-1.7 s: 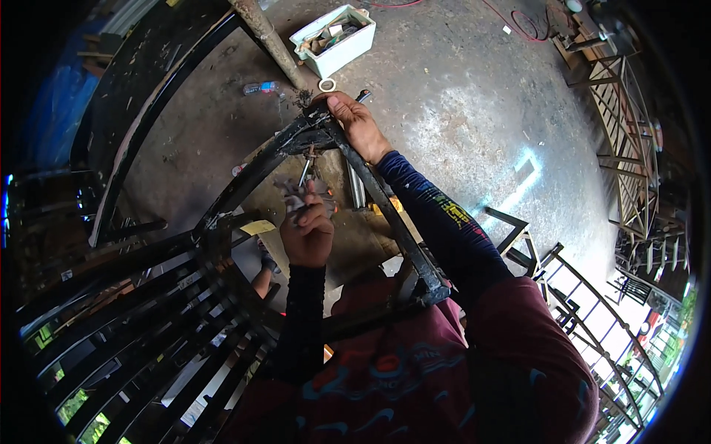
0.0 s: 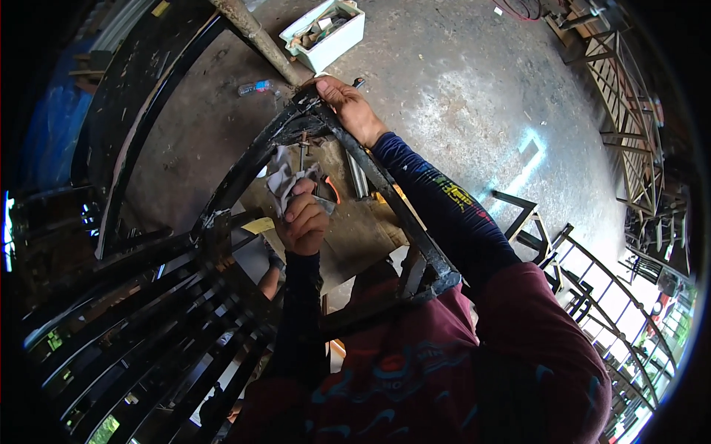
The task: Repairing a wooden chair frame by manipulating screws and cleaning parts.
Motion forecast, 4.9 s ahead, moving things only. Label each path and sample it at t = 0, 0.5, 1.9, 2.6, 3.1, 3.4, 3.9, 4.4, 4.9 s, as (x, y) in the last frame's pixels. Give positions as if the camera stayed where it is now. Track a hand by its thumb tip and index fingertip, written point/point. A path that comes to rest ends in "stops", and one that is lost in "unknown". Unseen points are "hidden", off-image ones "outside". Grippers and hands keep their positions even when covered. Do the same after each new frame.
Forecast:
black wooden chair frame: (231, 283) (230, 278) (236, 283) (237, 289) (241, 287) (240, 294) (244, 296) (246, 305) (238, 287)
crumpled white rag: (289, 183) (279, 170) (325, 203) stops
left hand: (287, 197)/(299, 179) (318, 158)/(318, 166) (312, 134)/(320, 148) (348, 331)/(313, 346) (454, 290)/(383, 315) (428, 307)/(394, 327) (427, 334)/(394, 327) (412, 319)/(403, 324) (429, 313)/(425, 323)
right hand: (322, 83)/(306, 90) (320, 86)/(304, 92) (321, 81)/(308, 86) (297, 69)/(281, 97) (282, 61)/(286, 88) (263, 73)/(263, 126) (256, 98)/(270, 128) (288, 126)/(286, 126) (331, 181)/(327, 186)

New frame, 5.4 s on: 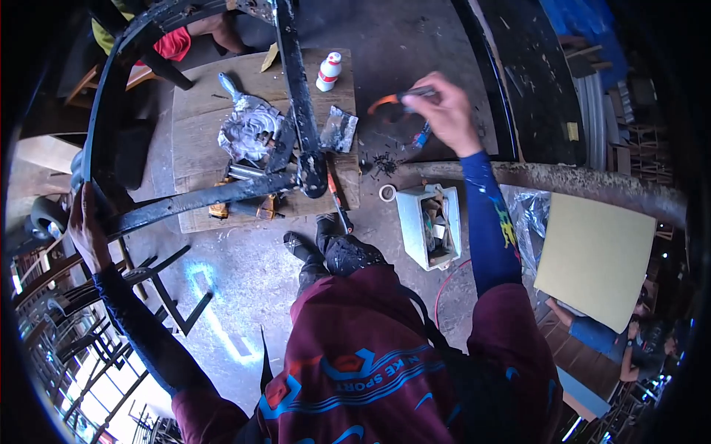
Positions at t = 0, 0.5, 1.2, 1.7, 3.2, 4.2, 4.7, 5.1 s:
black wooden chair frame: (178, 22) (215, 74) (215, 74) (215, 74) (215, 74) (215, 74) outside (194, 1)
orange-handled pincer pliers: (402, 100) hidden hidden hidden outside (158, 73) (241, 116) (249, 120)
white glue bottle with red label: (329, 72) (329, 72) (421, 194) (438, 220) hidden hidden hidden hidden
left hand: (82, 199)/(82, 180) (175, 315)/(167, 308) (247, 341)/(253, 337) (223, 338)/(222, 333) (318, 261)/(302, 252) (295, 218)/(292, 216) (273, 185)/(254, 209) (276, 168)/(254, 202)
right hand: (410, 99)/(411, 98) (335, 94)/(359, 65) (406, 195)/(424, 190) (431, 222)/(444, 212) outside (181, 62)/(155, 73) (228, 108)/(204, 136) (226, 102)/(202, 148)

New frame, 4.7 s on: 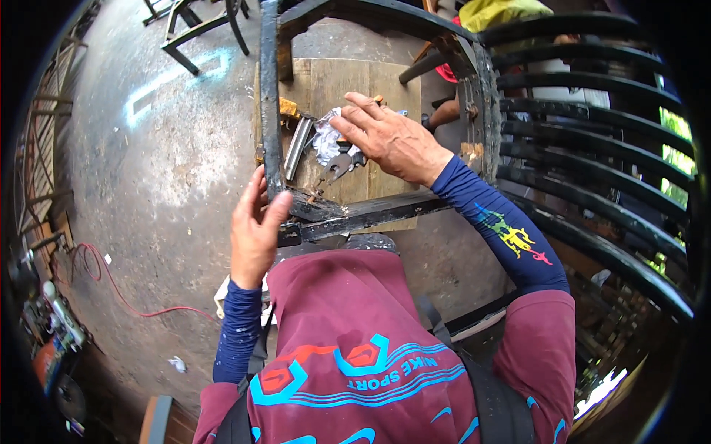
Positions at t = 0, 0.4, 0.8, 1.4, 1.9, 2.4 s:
orange-handled pincer pliers: (350, 159) (346, 165) (322, 164) (352, 169) (341, 155) (332, 161)
left hand: (285, 191)/(265, 164) (300, 189)/(271, 163) (283, 187)/(259, 162) (306, 192)/(277, 165) (292, 185)/(263, 159) (291, 187)/(265, 162)
right hand: (361, 139)/(339, 117) (367, 137)/(327, 116) (331, 133)/(312, 123) (381, 155)/(363, 144) (351, 140)/(335, 123) (341, 140)/(326, 126)

